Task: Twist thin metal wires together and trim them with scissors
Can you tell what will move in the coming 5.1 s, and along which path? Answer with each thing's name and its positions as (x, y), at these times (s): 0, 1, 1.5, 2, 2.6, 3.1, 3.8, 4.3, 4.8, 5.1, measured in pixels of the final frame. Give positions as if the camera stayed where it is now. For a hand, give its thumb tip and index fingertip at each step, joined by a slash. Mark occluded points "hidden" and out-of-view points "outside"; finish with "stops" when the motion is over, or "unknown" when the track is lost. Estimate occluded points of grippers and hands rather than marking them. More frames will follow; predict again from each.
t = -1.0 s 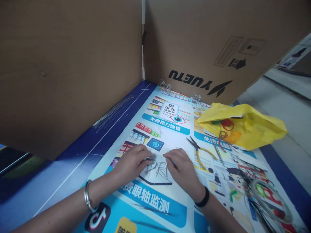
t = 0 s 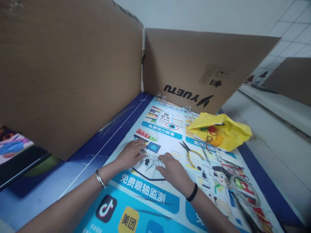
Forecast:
twisted thin metal wire bundle: (150, 163) (147, 167) (145, 163) hidden hidden (152, 169) (159, 176) (161, 164) (157, 161) (157, 161)
left hand: (145, 154)/(148, 145) (149, 160)/(151, 159) unknown
right hand: (159, 166)/(158, 159) (163, 205)/(163, 205) (166, 195)/(164, 200) (172, 192)/(171, 194) (172, 187)/(171, 191) (164, 190)/(162, 193) (178, 171)/(178, 175) (168, 166)/(166, 170) (166, 162)/(164, 164) (164, 160)/(163, 162)

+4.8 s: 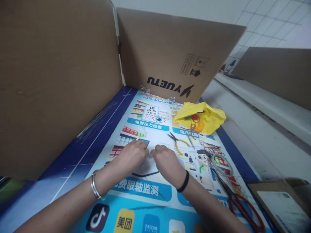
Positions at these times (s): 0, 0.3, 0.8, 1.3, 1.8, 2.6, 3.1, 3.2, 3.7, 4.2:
twisted thin metal wire bundle: (148, 157) (147, 157) (146, 154) (145, 154) (145, 155) (145, 154) (135, 156) (134, 156) (134, 158) (142, 164)
left hand: (143, 154)/(144, 157) (144, 153)/(144, 157) (142, 148)/(145, 150) (147, 148)/(147, 148) (148, 147)/(147, 148) (147, 147)/(147, 147) (135, 144)/(138, 146) (133, 144)/(137, 146) (131, 147)/(133, 149) (143, 159)/(141, 164)
right hand: (156, 156)/(155, 159) (154, 155)/(153, 157) (154, 150)/(151, 152) (152, 148)/(153, 148) (152, 148)/(153, 149) (152, 147)/(152, 148) (158, 188)/(155, 189) (158, 186)/(154, 190) (157, 184)/(156, 185) (159, 176)/(157, 177)

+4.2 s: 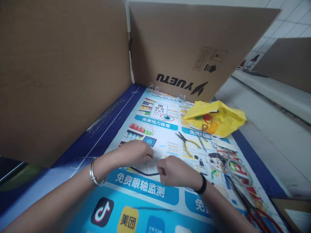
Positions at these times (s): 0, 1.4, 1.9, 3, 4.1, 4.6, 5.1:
twisted thin metal wire bundle: (148, 162) (158, 155) (153, 153) (143, 155) (139, 156) (153, 164) (152, 159)
left hand: (150, 157)/(147, 162) (152, 154)/(153, 157) (150, 146)/(153, 150) (149, 143)/(150, 145) (141, 144)/(138, 148) (149, 158)/(150, 163) (149, 153)/(150, 155)
right hand: (165, 176)/(164, 177) (166, 154)/(164, 157) (163, 150)/(162, 151) (162, 154)/(161, 155) (164, 172)/(161, 173) (162, 166)/(160, 167) (162, 158)/(158, 162)

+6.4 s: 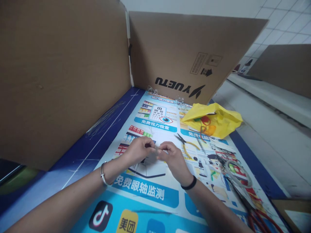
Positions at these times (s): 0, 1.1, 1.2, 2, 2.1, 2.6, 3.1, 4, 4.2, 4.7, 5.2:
twisted thin metal wire bundle: (151, 156) (140, 158) (139, 158) (140, 160) (147, 163) (154, 162) (155, 160) (152, 157) (152, 156) (144, 157) (139, 161)
left hand: (152, 149)/(154, 150) (141, 146)/(143, 149) (139, 148)/(141, 152) (144, 149)/(141, 152) (146, 155)/(143, 159) (150, 156)/(150, 158) (151, 158)/(152, 161) (152, 148)/(153, 149) (154, 149)/(153, 149) (146, 145)/(148, 148) (135, 151)/(137, 154)
right hand: (159, 151)/(159, 152) (160, 189)/(162, 192) (161, 195)/(160, 201) (162, 171)/(160, 173) (163, 169)/(161, 170) (161, 160)/(161, 164) (164, 158)/(162, 162) (159, 150)/(160, 151) (159, 149)/(161, 150) (157, 162)/(157, 161) (161, 207)/(159, 218)

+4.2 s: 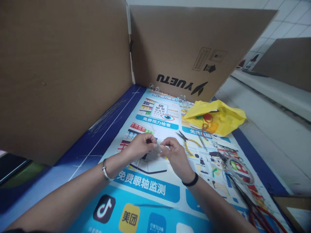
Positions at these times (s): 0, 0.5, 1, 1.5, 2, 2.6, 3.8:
twisted thin metal wire bundle: (154, 153) (146, 153) (141, 157) (143, 156) (157, 165) (157, 163) (143, 166)
left hand: (156, 146)/(155, 145) (147, 142)/(149, 144) (137, 147)/(139, 150) (140, 149)/(139, 152) (151, 164)/(149, 170) (146, 160)/(145, 165) (150, 155)/(146, 155)
right hand: (161, 145)/(162, 147) (159, 158)/(159, 158) (162, 201)/(161, 211) (171, 176)/(170, 180) (172, 172)/(169, 175) (170, 178)/(170, 175) (164, 184)/(163, 181)

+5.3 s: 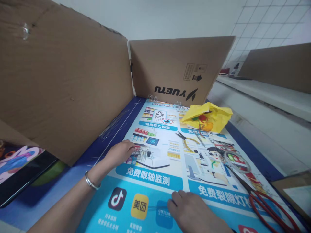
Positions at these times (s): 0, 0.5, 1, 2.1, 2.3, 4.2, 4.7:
small scissors with thin reddish handles: (200, 133) (200, 133) (200, 133) (200, 133) (200, 133) (202, 126) (201, 129)
right hand: (175, 209)/(175, 212) (174, 194)/(174, 200) (162, 160)/(159, 153) (162, 151)/(155, 147) (162, 150)/(155, 147) (202, 139)/(200, 136) (202, 133)/(200, 133)

